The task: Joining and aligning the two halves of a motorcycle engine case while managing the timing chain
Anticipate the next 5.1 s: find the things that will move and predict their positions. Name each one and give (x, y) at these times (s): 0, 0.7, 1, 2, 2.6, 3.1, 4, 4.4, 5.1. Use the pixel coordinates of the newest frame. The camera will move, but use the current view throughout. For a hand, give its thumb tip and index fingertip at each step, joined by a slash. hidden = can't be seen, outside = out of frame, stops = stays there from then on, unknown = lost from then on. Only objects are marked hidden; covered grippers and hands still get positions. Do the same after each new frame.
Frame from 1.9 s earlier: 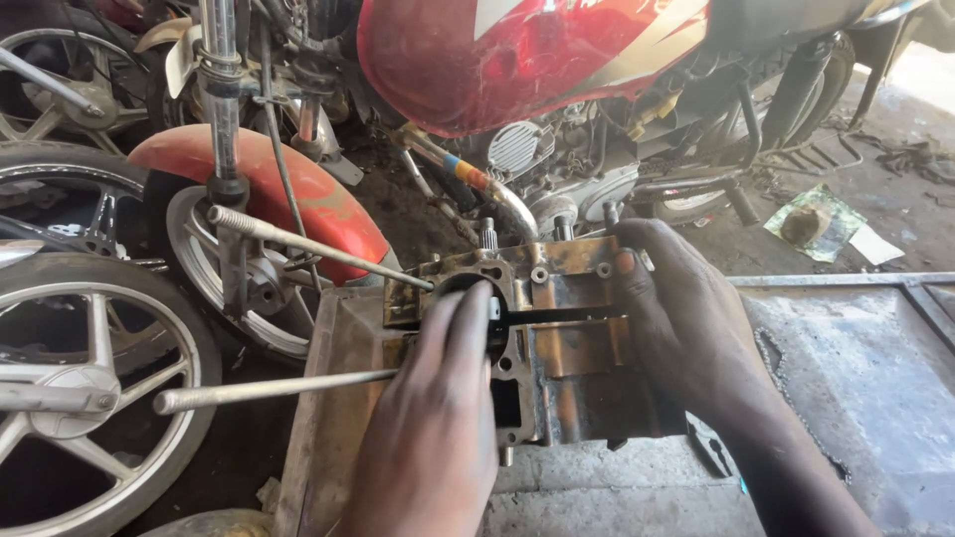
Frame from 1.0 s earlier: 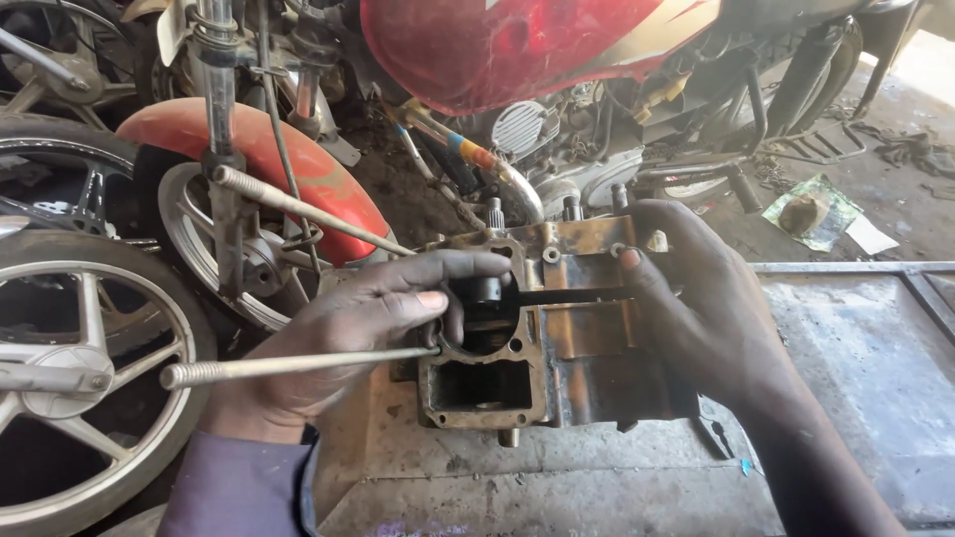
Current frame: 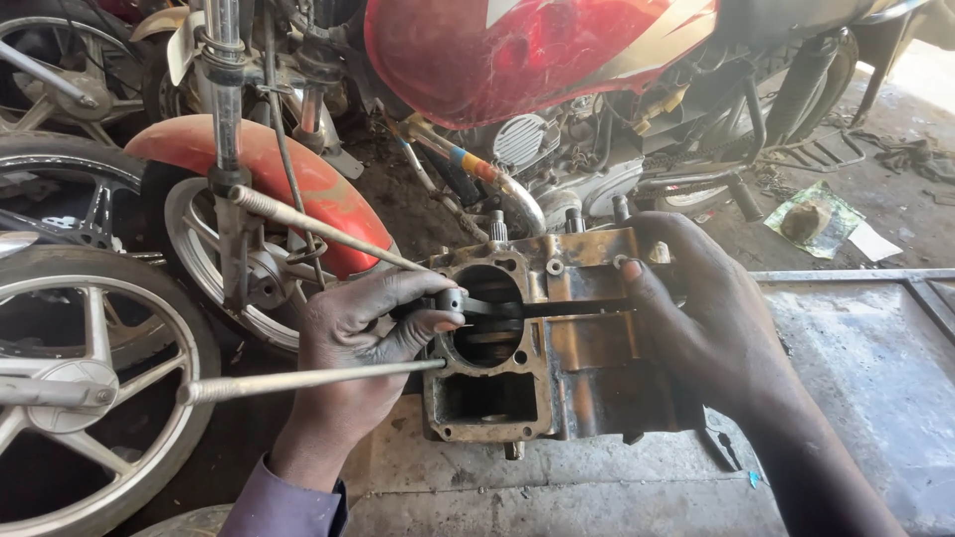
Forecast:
steel connecting rod: (466, 304) (480, 311) (486, 312) (475, 313) (484, 316) (484, 320) (483, 317) (490, 319) (477, 319)
left hand: (464, 315)/(460, 292) (477, 328)/(475, 300) (477, 327)/(481, 301) (434, 297)/(457, 312) (407, 385)/(475, 317) (476, 332)/(474, 329) (487, 329)/(460, 343) (483, 322)/(445, 356) (468, 325)/(438, 345)

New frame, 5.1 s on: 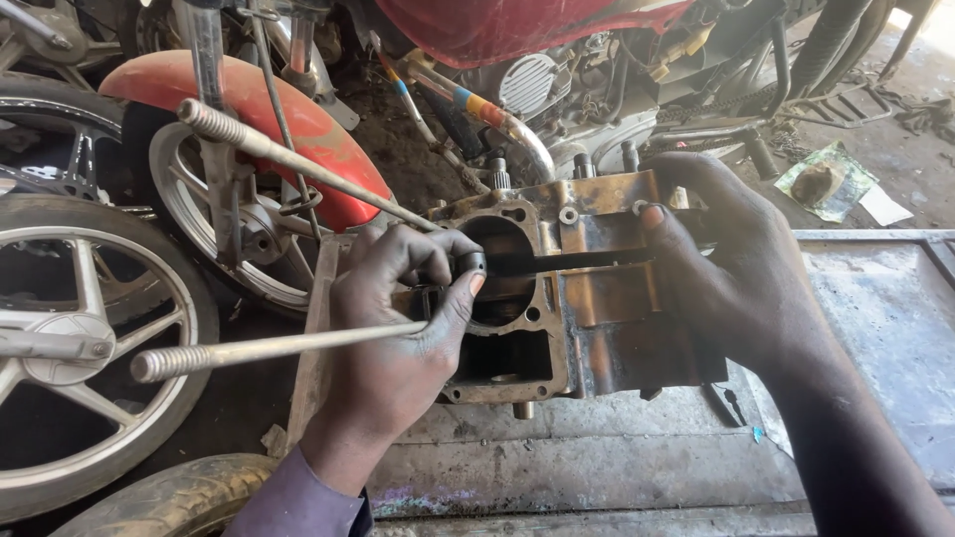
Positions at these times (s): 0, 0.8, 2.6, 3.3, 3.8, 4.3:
metal timing chain: hidden hidden (763, 93) (673, 100) (520, 191) (313, 204)
left hand: (473, 272)/(441, 293) (480, 278)/(467, 289) (480, 291)/(473, 277) (466, 382)/(443, 215) (474, 347)/(493, 256) (118, 251)/(200, 124)
right hand: (649, 210)/(634, 176) (717, 181)/(683, 151) (953, 110)/(948, 56) (935, 106)/outside (630, 135)/(678, 78) (490, 304)/(510, 273)

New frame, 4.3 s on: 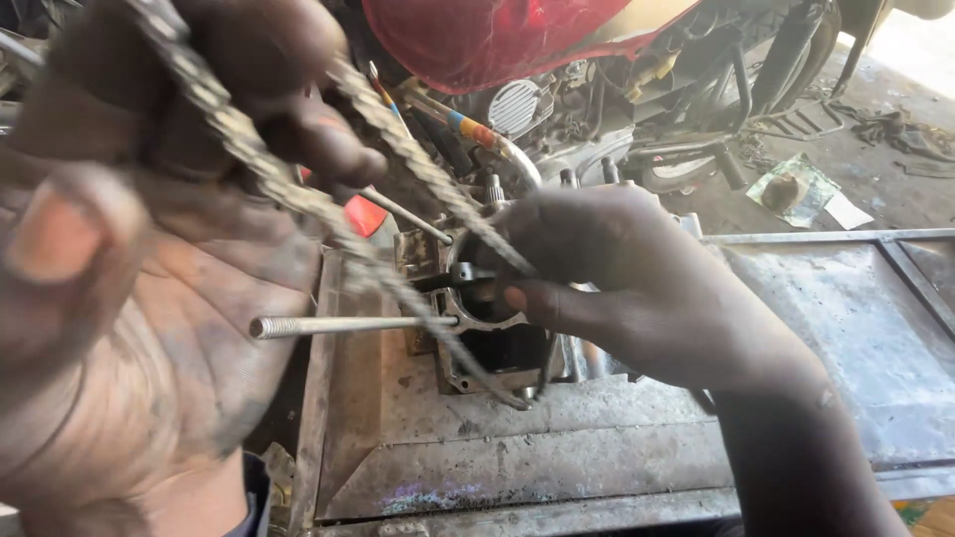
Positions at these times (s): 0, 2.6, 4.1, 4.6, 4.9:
metal timing chain: (351, 224) (461, 230) (552, 410) (533, 395) (492, 316)
left hand: (216, 263)/(268, 164) (364, 222)/(365, 196) (95, 371)/(111, 353) (218, 337)/(237, 325) (340, 279)/(369, 268)
right hand: (492, 303)/(508, 276) (530, 322)/(547, 345) unknown

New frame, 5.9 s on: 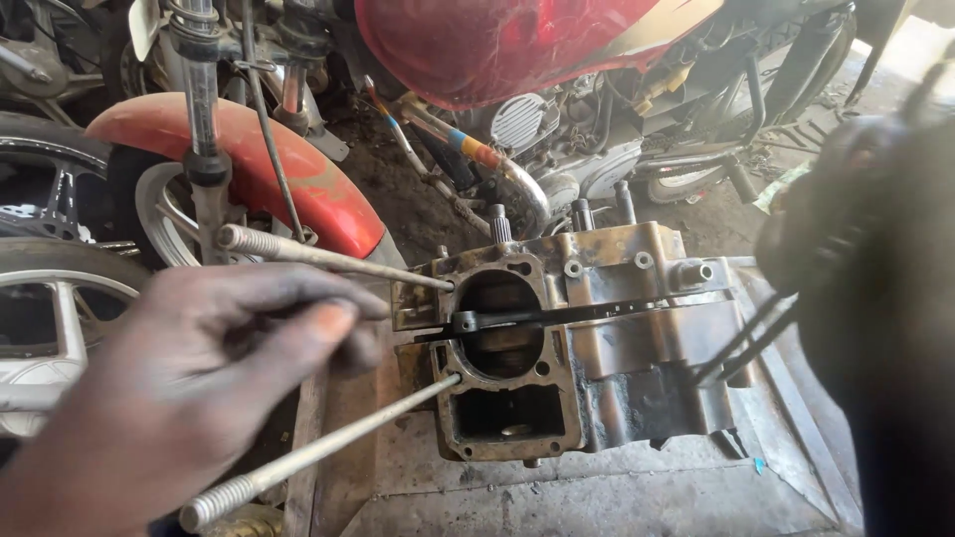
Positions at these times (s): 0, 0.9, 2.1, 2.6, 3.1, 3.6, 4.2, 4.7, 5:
steel connecting rod: (475, 321) (480, 318) (445, 319) (465, 318) (483, 315) stops
metal timing chain: (798, 276) (651, 187) (661, 194) stops
left hand: (339, 313)/(385, 325) (471, 339)/(470, 317) (433, 345)/(432, 314) (467, 349)/(472, 319) (493, 338)/(488, 310) (494, 340)/(494, 314) (487, 340)/(480, 317) (492, 341)/(490, 316) (485, 344)/(482, 313)
right hand: (805, 202)/(819, 196) (692, 169)/(730, 244) (694, 181)/(733, 251) (692, 181)/(732, 255) (694, 183)/(725, 257) (694, 187)/(735, 260) (695, 193)/(734, 260) stops

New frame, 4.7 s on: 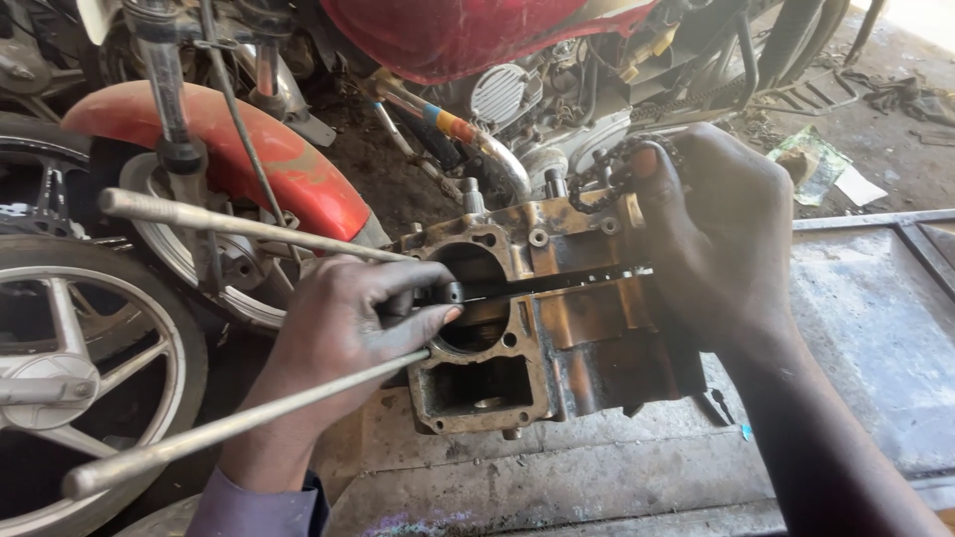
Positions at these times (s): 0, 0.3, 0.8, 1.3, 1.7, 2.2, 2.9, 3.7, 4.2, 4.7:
metal timing chain: (612, 161) (619, 162) (615, 167) (590, 167) (440, 439) (386, 379) (357, 301) stops
left hand: (458, 314)/(457, 289) (454, 318)/(451, 287) (453, 314)/(449, 303) (363, 304)/(401, 301) (412, 493)/(436, 423) (365, 406)/(387, 388) (416, 286)/(420, 241) stops
right hand: (645, 149)/(699, 223) (644, 154)/(697, 222) (646, 151)/(705, 217) (613, 164)/(657, 225) (403, 331)/(450, 377) (432, 379)/(424, 344) (447, 306)/(458, 300) (445, 312)/(453, 299) (430, 314)/(443, 302) (436, 321)/(428, 292)

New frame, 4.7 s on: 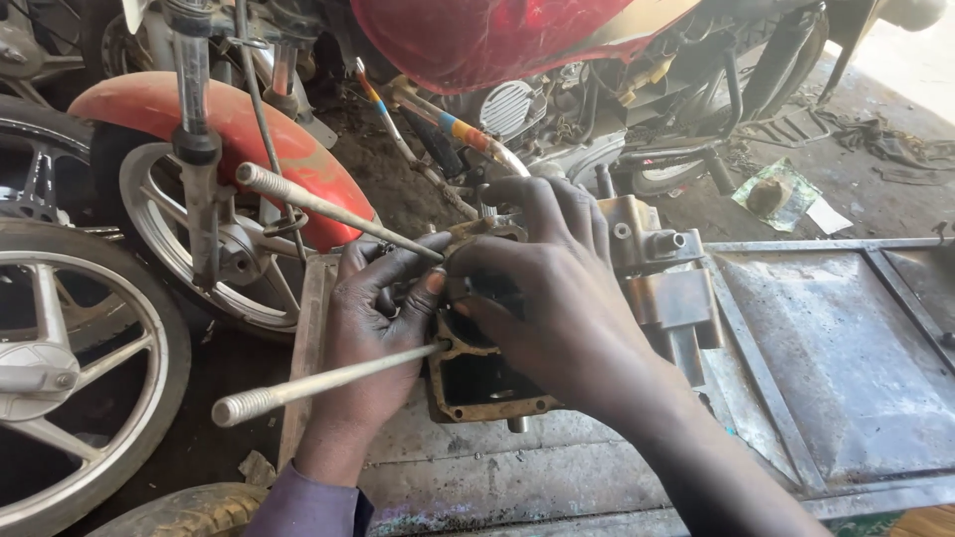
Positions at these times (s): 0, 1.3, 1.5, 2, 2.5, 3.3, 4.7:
steel connecting rod: (460, 288) (458, 286) (461, 286) (474, 291) (470, 287) (499, 278) (446, 291)
metal timing chain: (388, 295) (385, 295) (384, 296) (369, 296) (379, 288) (378, 293) (384, 296)
left hand: (442, 273)/(446, 233) (447, 276)/(430, 229) (448, 282)/(436, 230) (437, 391)/(418, 252) (456, 360)/(428, 244) (467, 365)/(437, 248) (459, 362)/(436, 248)
right hand: (460, 310)/(455, 283) (450, 301)/(452, 274) (461, 313)/(460, 278) (469, 300)/(463, 294) (467, 302)/(461, 284) (485, 302)/(494, 282) (454, 300)/(447, 279)

